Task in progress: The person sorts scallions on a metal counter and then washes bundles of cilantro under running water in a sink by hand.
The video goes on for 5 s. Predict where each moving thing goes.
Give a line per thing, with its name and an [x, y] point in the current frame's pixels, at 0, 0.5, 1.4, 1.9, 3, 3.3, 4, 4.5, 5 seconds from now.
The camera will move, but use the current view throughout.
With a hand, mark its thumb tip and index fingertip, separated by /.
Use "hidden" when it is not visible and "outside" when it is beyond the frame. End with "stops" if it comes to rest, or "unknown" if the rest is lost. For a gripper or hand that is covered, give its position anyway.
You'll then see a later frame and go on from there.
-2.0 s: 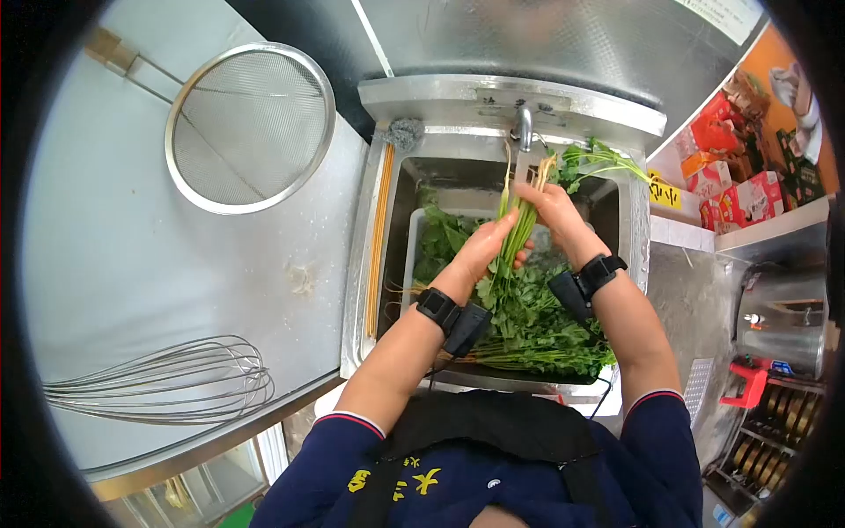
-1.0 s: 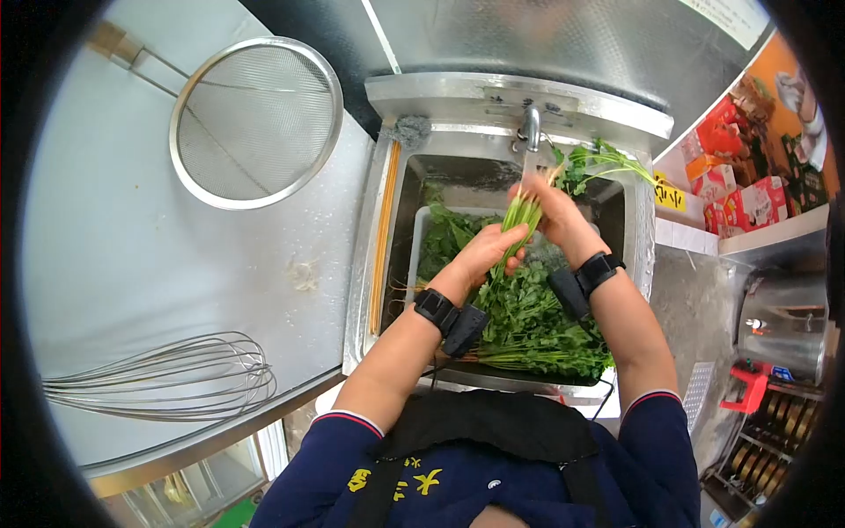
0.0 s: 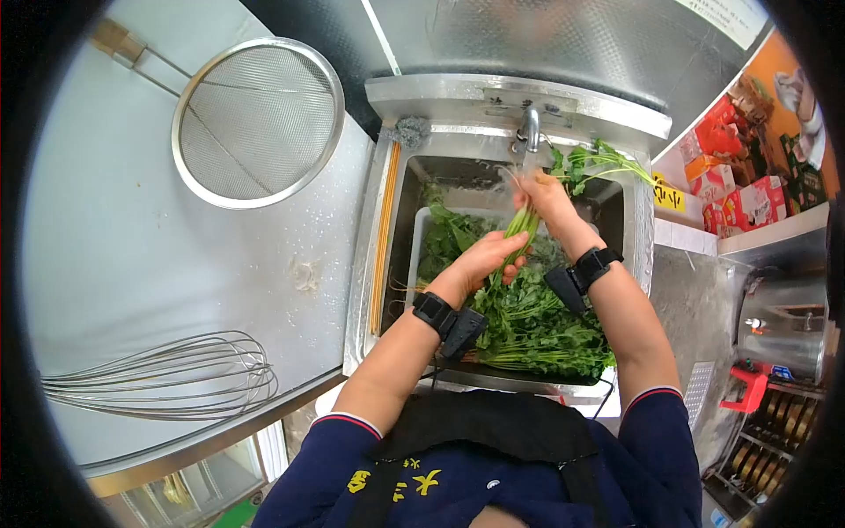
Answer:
bunch of cilantro with roots: [511, 244] [499, 242] [510, 233] [506, 233] [549, 226] [579, 230] [515, 235] [512, 206] [467, 176]
left hand: [529, 230]/[527, 249] [513, 223]/[516, 242] [521, 210]/[524, 226] [512, 208]/[517, 216] [522, 279]/[512, 242] [469, 228]/[462, 203] [530, 207]/[535, 209] [501, 184]/[545, 192] [503, 174]/[507, 164]
right hand: [517, 173]/[511, 179] [531, 174]/[534, 159] [525, 176]/[517, 184] [535, 166]/[518, 183] [578, 167]/[574, 164] [587, 173]/[581, 168] [524, 172]/[518, 188] [587, 195]/[572, 198] [562, 215]/[563, 211]

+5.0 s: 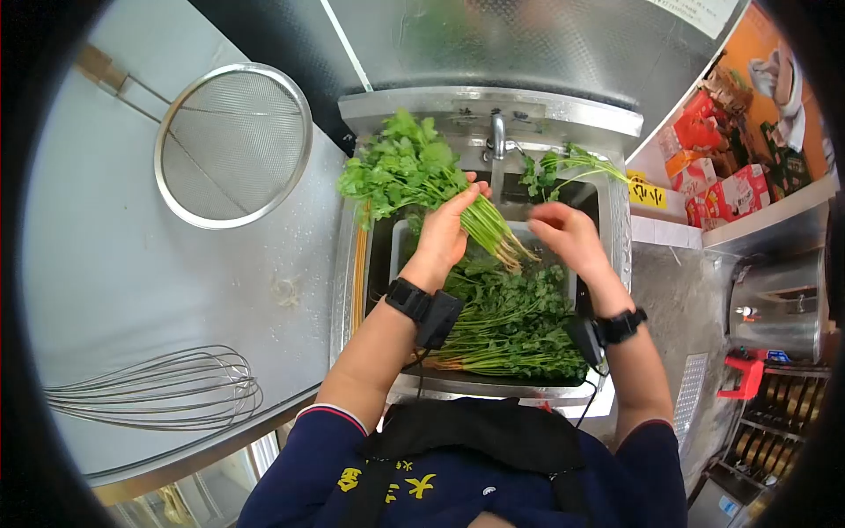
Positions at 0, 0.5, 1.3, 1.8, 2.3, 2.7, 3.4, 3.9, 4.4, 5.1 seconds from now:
bunch of cilantro with roots: [436, 187] [454, 177] [460, 184] [454, 181] [451, 179] [455, 178] [458, 175] stops
left hand: [470, 183]/[475, 173] [486, 191]/[484, 182] [483, 199]/[485, 193] [483, 193]/[483, 183] [479, 191]/[477, 182] [484, 192]/[478, 184] [485, 194]/[478, 186] [486, 198]/[482, 186] [482, 196]/[480, 194] [482, 195]/[481, 186]
right hand: [531, 219]/[533, 215] [502, 199]/[498, 196] [498, 206]/[494, 198] [499, 198]/[496, 186] [499, 197]/[501, 195] [497, 202]/[497, 196] [491, 215]/[487, 207] [495, 206]/[495, 203] [492, 208]/[490, 200] [494, 202]/[489, 193]

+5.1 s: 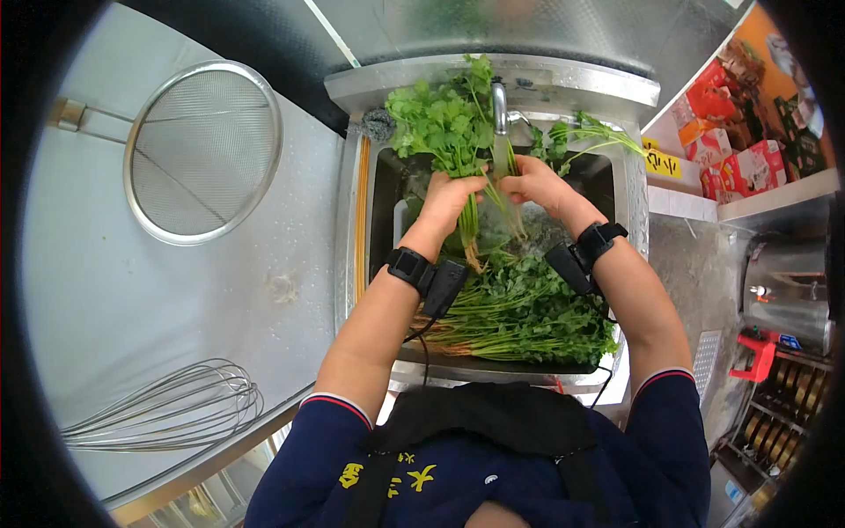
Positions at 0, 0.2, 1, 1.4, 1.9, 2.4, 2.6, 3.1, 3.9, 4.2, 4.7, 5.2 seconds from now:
bunch of cilantro with roots: [462, 153] [459, 153] [462, 149] [458, 156] [484, 163] [471, 159] stops
left hand: [484, 174]/[484, 163] [482, 172]/[481, 163] [488, 171]/[481, 167] [479, 171]/[480, 168] [496, 168]/[507, 170] [493, 168]/[495, 165] [487, 171]/[489, 169] [488, 170]/[480, 159] [480, 177]/[473, 161] [491, 179]/[479, 168] [486, 174]/[461, 167] [493, 178]/[487, 178]
right hand: [498, 180]/[493, 170] [501, 178]/[495, 169] [494, 176]/[487, 170] [510, 182]/[514, 178] [505, 189]/[506, 187] [500, 188]/[501, 179] [507, 177]/[506, 176] [504, 178]/[506, 175] [504, 180]/[509, 176] [503, 181]/[505, 176] [499, 178]/[502, 171] [501, 168]/[496, 174]

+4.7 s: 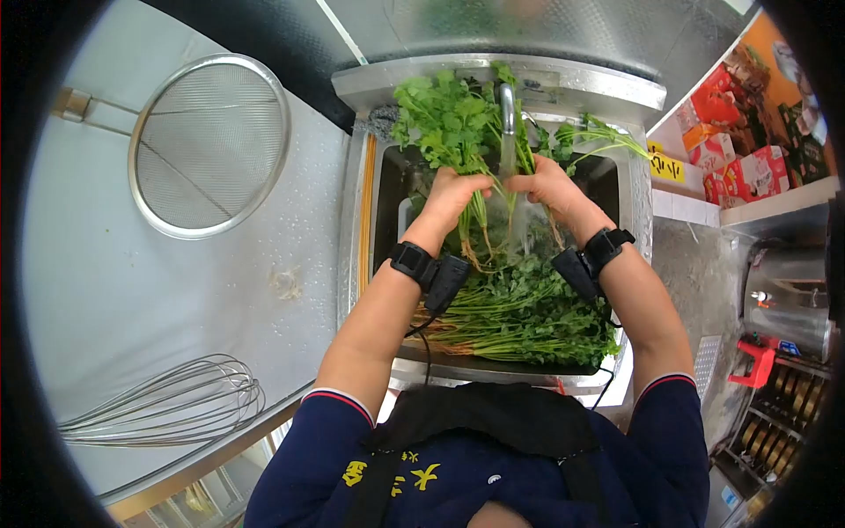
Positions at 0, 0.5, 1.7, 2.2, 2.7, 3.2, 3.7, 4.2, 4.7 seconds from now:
bunch of cilantro with roots: [473, 152] [478, 154] [482, 161] [483, 160] [482, 162] [484, 160] [481, 158] [472, 166] [457, 201]
left hand: [492, 174]/[467, 167] [500, 178]/[493, 178] [491, 176]/[477, 176] [496, 175]/[486, 180] [490, 176]/[479, 176] [501, 178]/[495, 180] [488, 173]/[485, 176] [466, 167]/[470, 170] [469, 184]/[476, 184]
right hand: [506, 178]/[508, 172] [507, 169]/[502, 175] [508, 185]/[513, 186] [503, 186]/[508, 184] [515, 185]/[516, 183] [508, 187]/[508, 179] [514, 177]/[513, 171] [527, 199]/[532, 201] [591, 255]/[584, 259]

